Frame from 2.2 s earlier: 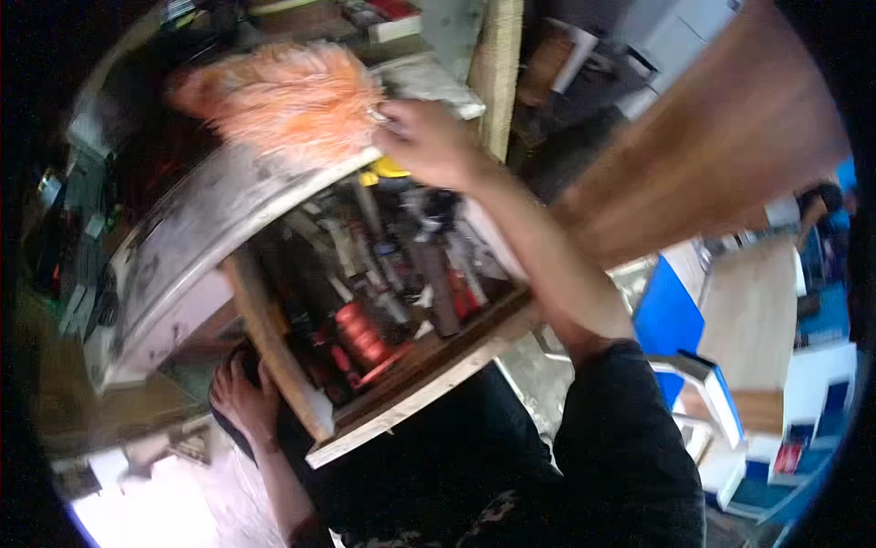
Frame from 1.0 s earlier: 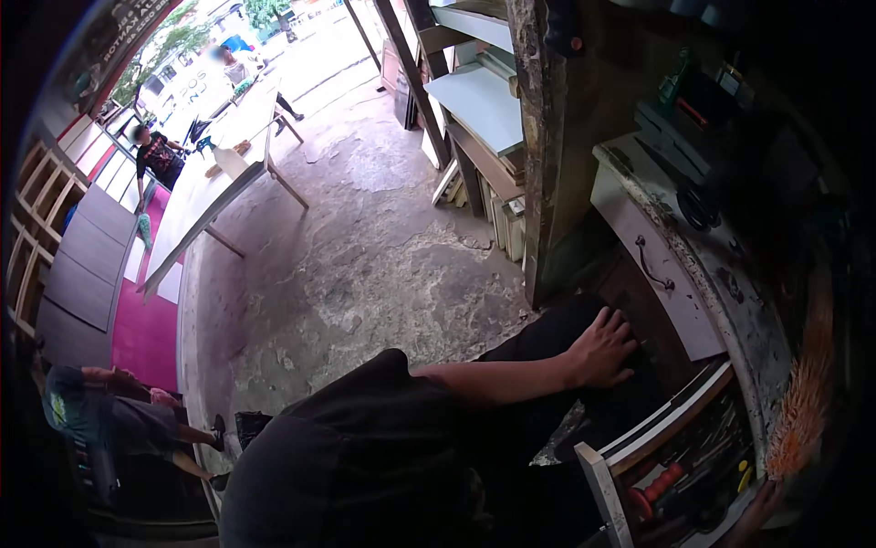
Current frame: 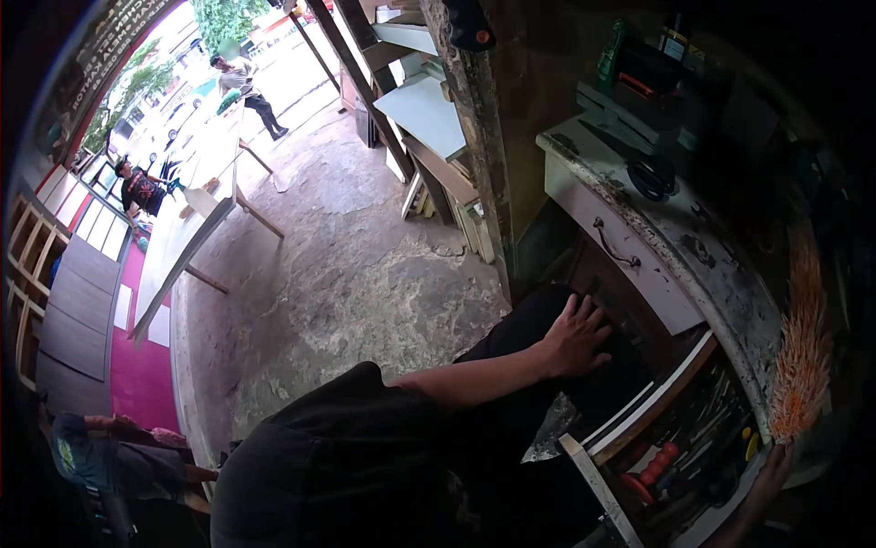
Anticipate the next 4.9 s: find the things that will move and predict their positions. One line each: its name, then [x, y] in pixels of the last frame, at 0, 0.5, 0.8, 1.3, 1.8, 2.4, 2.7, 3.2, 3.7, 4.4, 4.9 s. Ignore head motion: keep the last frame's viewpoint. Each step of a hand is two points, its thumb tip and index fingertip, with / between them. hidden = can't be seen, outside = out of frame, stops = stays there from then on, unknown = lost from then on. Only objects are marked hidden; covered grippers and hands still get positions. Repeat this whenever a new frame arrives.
orange feather duster: [802, 359] [801, 359] [799, 354] [795, 358] [826, 399] [811, 376] [816, 360] [830, 364] [819, 332] [676, 328] [836, 328]
chisel with red guard handle: [667, 453] [667, 453] [667, 453] [667, 453] [667, 453] [667, 453] [646, 465] [687, 444] [665, 427] [737, 301] [700, 382]
left hand: [608, 357]/[607, 327] [605, 356]/[609, 328] [602, 356]/[607, 326] [599, 353]/[605, 327] [585, 320]/[595, 298] [651, 456]/[676, 462] [633, 463]/[648, 465] [712, 391]/[694, 431] [611, 427]/[638, 418] [621, 371]/[684, 330] [608, 412]/[685, 365]
right hand: [784, 445]/[793, 439] [782, 444]/[788, 436] [778, 445]/[786, 437] [772, 440]/[780, 430] [798, 455]/[807, 447] [788, 439]/[795, 433] [790, 441]/[793, 436] [795, 447]/[798, 442] [783, 446]/[786, 437] [717, 426]/[733, 396] [779, 440]/[789, 427]

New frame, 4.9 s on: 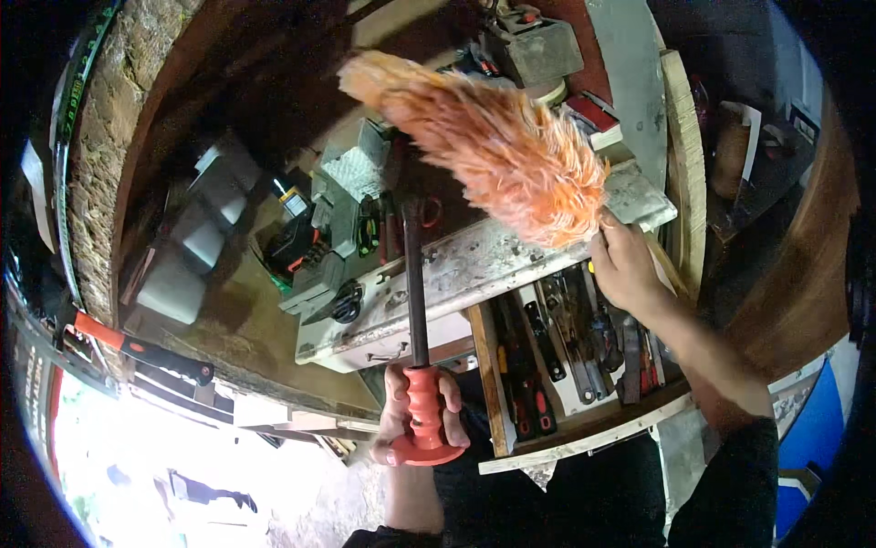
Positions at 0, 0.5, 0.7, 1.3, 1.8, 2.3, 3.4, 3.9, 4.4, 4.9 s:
orange feather duster: [500, 151] [472, 185] [451, 211] [568, 96] [592, 79] [592, 79] [605, 130] [589, 143] [599, 160] [590, 125]
chisel with red guard handle: [422, 377] [423, 363] [409, 354] [429, 266] [495, 193] [545, 179] [554, 177] [532, 169] stops
metal file with black and red handle: [534, 381] [534, 381] [534, 381] [534, 381] [534, 381] [534, 381] [534, 381] [534, 381] [537, 396] [544, 402]
left hand: [390, 457]/[396, 388] [453, 409]/[435, 400] [434, 391]/[427, 383] [460, 309]/[445, 287] [531, 188]/[514, 183] [553, 206]/[540, 170] [561, 193]/[548, 167] [542, 186]/[522, 151] [534, 396]/[549, 387] [542, 406]/[570, 398]
right hand: [596, 233]/[590, 215] [588, 246]/[581, 218] [575, 263]/[567, 246] [637, 180]/[639, 162] [652, 162]/[654, 156] [652, 157]/[652, 155] [647, 156]/[648, 152] [637, 159]/[637, 161] [633, 161]/[633, 157] [636, 171]/[637, 170]

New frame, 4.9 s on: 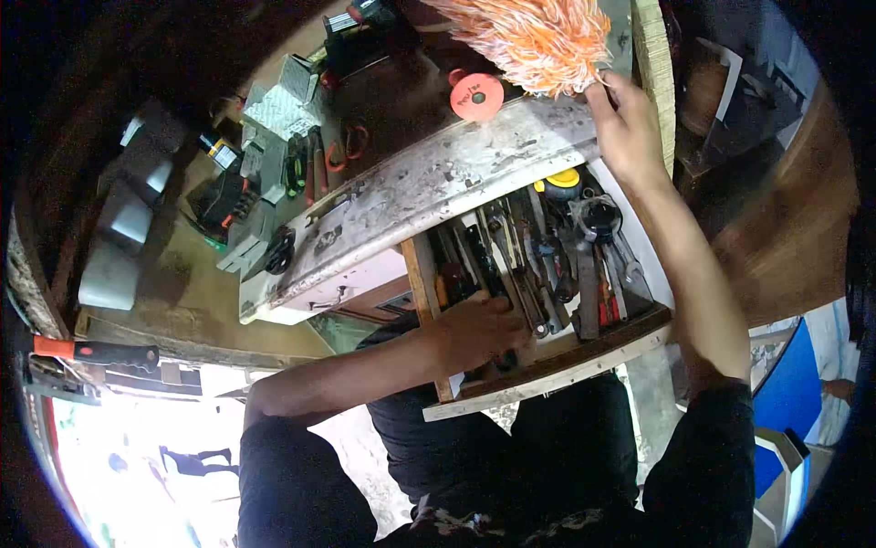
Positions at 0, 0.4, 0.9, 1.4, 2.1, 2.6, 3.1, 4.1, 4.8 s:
orange feather duster: [534, 34] [534, 36] [527, 40] [417, 241] [477, 162] [480, 167] [404, 236] outside [545, 1]
metal file with black and red handle: [495, 342] [419, 289] [283, 303] [347, 324] [352, 298] [339, 306] [332, 305] [374, 160] [431, 117]
left hand: [493, 347]/[524, 338] [423, 303]/[421, 263] [259, 358]/[236, 346] [348, 326]/[330, 321] [333, 349]/[324, 347] [316, 352]/[299, 347] [308, 342]/[307, 343] [376, 186]/[367, 207] [446, 162]/[430, 120]
right hand: [590, 84]/[593, 85] [592, 87]/[594, 87] [588, 90]/[585, 86] [543, 192]/[529, 181] [595, 149]/[591, 132] [604, 149]/[597, 135] [522, 216]/[508, 201] [616, 67]/[611, 63] [611, 77]/[608, 74]

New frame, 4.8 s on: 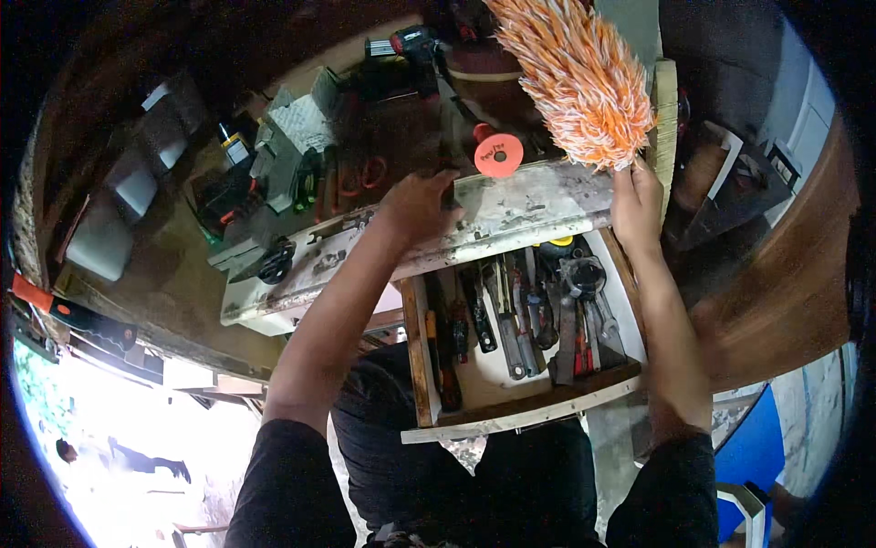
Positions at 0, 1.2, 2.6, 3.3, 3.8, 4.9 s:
orange feather duster: [578, 79] [564, 86] [564, 114] [553, 139] [551, 141] [544, 125]
metal file with black and red handle: [449, 164] [452, 156] [456, 145] stops
metal file with black and red handle: [446, 367] [446, 367] [446, 367] [450, 395] [448, 390] [417, 367]
left hand: [455, 210]/[448, 166] [452, 203]/[463, 173] [456, 179]/[446, 155] [491, 365]/[479, 357] [474, 404]/[471, 392] [426, 399]/[426, 393]
right hand: [619, 159]/[616, 155] [610, 159]/[604, 167] [603, 160]/[599, 154] [592, 165]/[593, 162] [589, 162]/[584, 156] [593, 168]/[590, 158]

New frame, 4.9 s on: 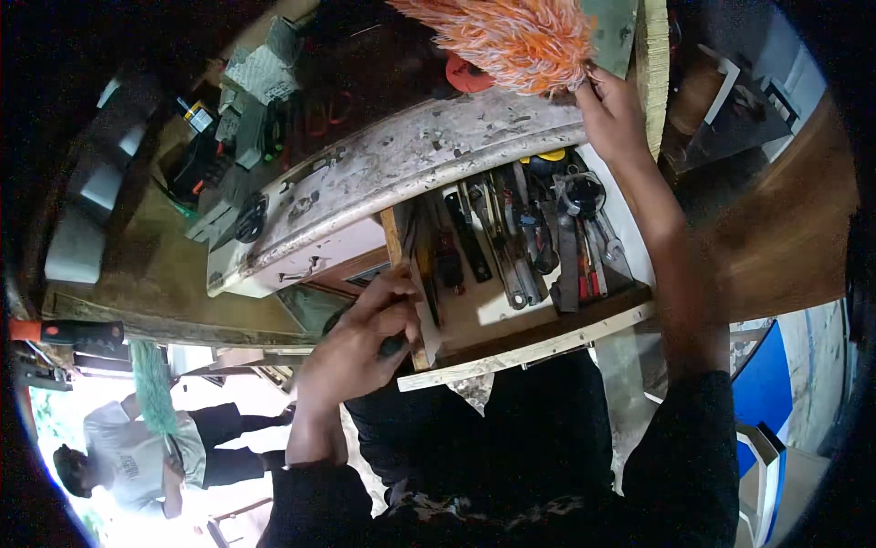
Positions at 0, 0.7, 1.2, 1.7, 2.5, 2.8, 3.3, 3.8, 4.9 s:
orange feather duster: [513, 36] [511, 26] [472, 83] [545, 202] [529, 214] [517, 238] [527, 213] [599, 150] [627, 131]
metal file with black and red handle: [401, 304] [250, 336] [370, 265] [385, 266] [348, 273] [357, 274] [354, 276] [324, 256] [387, 100]
left hand: [416, 339]/[414, 332] [243, 417]/[226, 413] [396, 330]/[396, 320] [412, 340]/[417, 320] [379, 332]/[362, 316] [367, 315]/[358, 312] [366, 320]/[358, 321] [323, 304]/[300, 300] [412, 127]/[373, 128]
right hand: [574, 76]/[569, 67] [579, 79]/[572, 72] [617, 136]/[604, 115] [667, 244]/[660, 229] [640, 274]/[642, 250] [630, 281]/[627, 257] [649, 275]/[647, 267] [667, 262]/[670, 256] [678, 242]/[681, 235]

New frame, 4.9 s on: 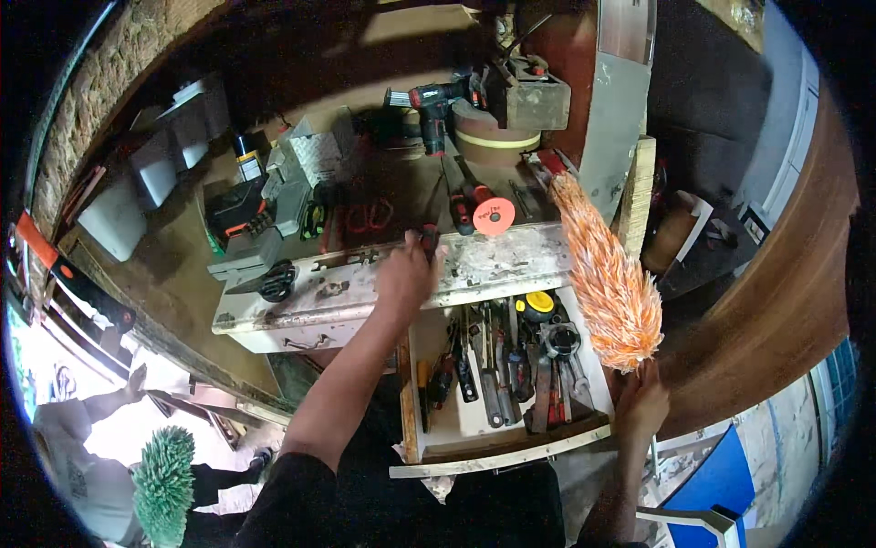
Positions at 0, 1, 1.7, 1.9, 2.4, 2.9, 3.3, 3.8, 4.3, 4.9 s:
metal file with black and red handle: [431, 226] [440, 212] [441, 203] [445, 209] stops
long steel wrench: [487, 379] [487, 379] [487, 379] [487, 379] [487, 379] [487, 379] [487, 379] [490, 381] [476, 371] [476, 356]
left hand: [440, 252]/[407, 242] [473, 254]/[448, 233] [469, 241]/[440, 218] [465, 243]/[438, 220] [470, 235]/[446, 208] [465, 232]/[443, 205] [456, 227]/[437, 211] [480, 411]/[488, 388] [482, 433]/[476, 413] [465, 409]/[464, 381]

